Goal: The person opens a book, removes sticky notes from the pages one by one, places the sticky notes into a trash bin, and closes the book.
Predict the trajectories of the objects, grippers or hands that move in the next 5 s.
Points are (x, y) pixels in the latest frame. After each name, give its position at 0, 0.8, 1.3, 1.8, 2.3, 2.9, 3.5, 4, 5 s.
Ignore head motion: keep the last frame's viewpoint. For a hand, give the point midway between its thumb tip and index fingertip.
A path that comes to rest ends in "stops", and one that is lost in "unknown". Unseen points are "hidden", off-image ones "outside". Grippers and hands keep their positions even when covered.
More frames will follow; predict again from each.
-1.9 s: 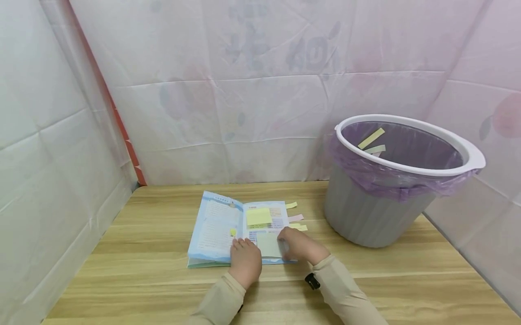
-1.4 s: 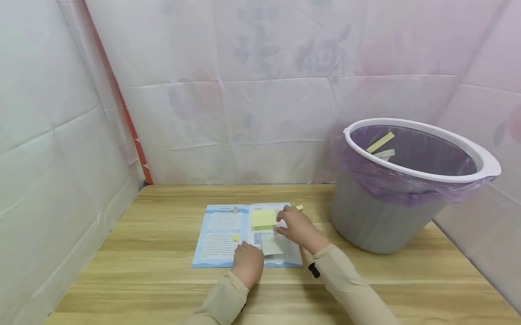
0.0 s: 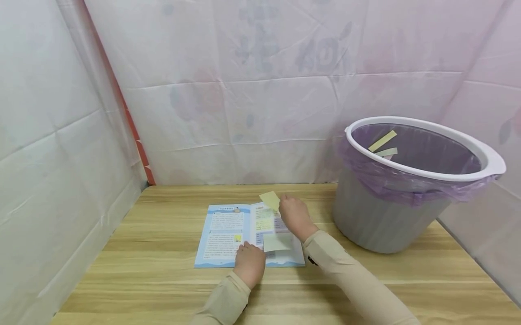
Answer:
yellow square sticky note: (271, 200) (326, 143) (412, 143) hidden hidden hidden hidden hidden hidden
pale green square sticky note: (277, 243) (277, 243) (277, 243) (277, 243) (273, 240) (274, 234) (281, 224) (298, 190) (415, 146)
right hand: (292, 208) (357, 154) (450, 147) (369, 175) (288, 248) (292, 239) (303, 229) (324, 199) (450, 143)

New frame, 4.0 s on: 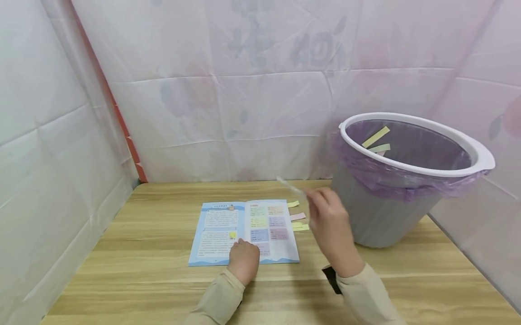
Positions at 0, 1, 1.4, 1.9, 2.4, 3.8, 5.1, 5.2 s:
pale green square sticky note: (292, 189) (409, 144) hidden hidden hidden hidden hidden hidden
left hand: (256, 255) (257, 256) (257, 256) (265, 264) (264, 262) (269, 257) (270, 250) (266, 249)
right hand: (319, 197) (443, 141) (428, 144) (319, 199) (306, 229) (306, 232) (294, 253) (295, 257)

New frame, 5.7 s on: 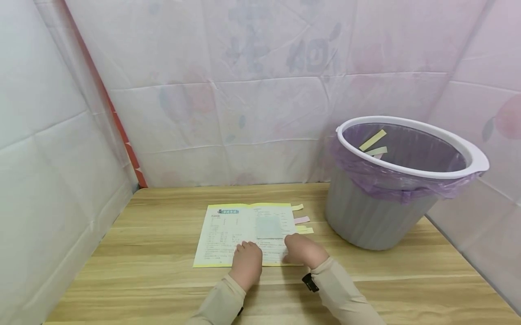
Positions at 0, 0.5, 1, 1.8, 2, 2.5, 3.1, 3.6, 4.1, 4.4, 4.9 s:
pale green square sticky note: (268, 227) (268, 227) (261, 224) (266, 217) (267, 215) (272, 211) (280, 200) (299, 184) (391, 133) (399, 145) hidden
right hand: (296, 262) (280, 239) (273, 231) (286, 222) (288, 221) (292, 215) (298, 209) (315, 185) (423, 132) (433, 139) (432, 142)

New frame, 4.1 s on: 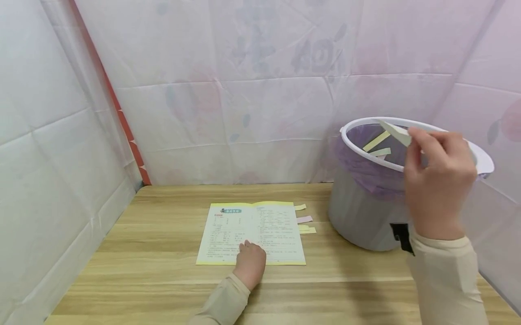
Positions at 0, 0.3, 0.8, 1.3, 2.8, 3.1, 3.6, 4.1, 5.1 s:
pale green square sticky note: (397, 134) (404, 146) hidden hidden hidden hidden hidden hidden hidden
left hand: (262, 255) (262, 255) (262, 255) (262, 256) (262, 257) (281, 261) (306, 269) (286, 249) (265, 253)
right hand: (428, 133) (438, 140) (437, 143) (337, 182) (306, 221) (304, 218) (297, 213) (287, 212) (298, 253)

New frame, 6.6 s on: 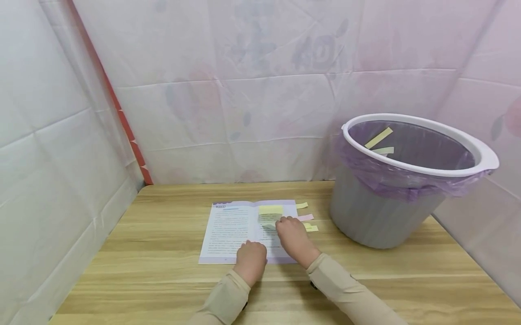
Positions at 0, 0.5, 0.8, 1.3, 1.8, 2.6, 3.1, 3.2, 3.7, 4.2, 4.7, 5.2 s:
pale green square sticky note: (271, 225) (273, 221) (275, 219) (276, 216) (283, 213) (340, 151) (400, 138) (397, 141) (393, 156) hidden hidden hidden
right hand: (291, 234) (295, 230) (297, 228) (300, 224) (305, 220) (374, 163) (433, 147) (432, 147) (424, 152) (407, 154) (293, 205) (280, 215)

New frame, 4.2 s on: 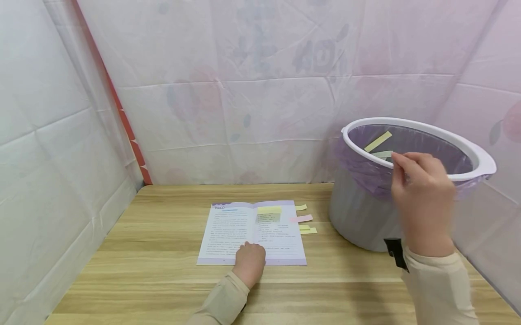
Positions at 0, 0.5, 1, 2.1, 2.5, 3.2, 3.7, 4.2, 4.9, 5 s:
yellow square sticky note: (269, 210) (269, 210) (264, 210) (268, 211) (271, 208) (276, 204) (279, 200) (284, 183) (310, 145) (317, 139)
right hand: (406, 157) (292, 206) (279, 216) (287, 212) (290, 211) (296, 209) (300, 206) (307, 189) (340, 154) (347, 148)

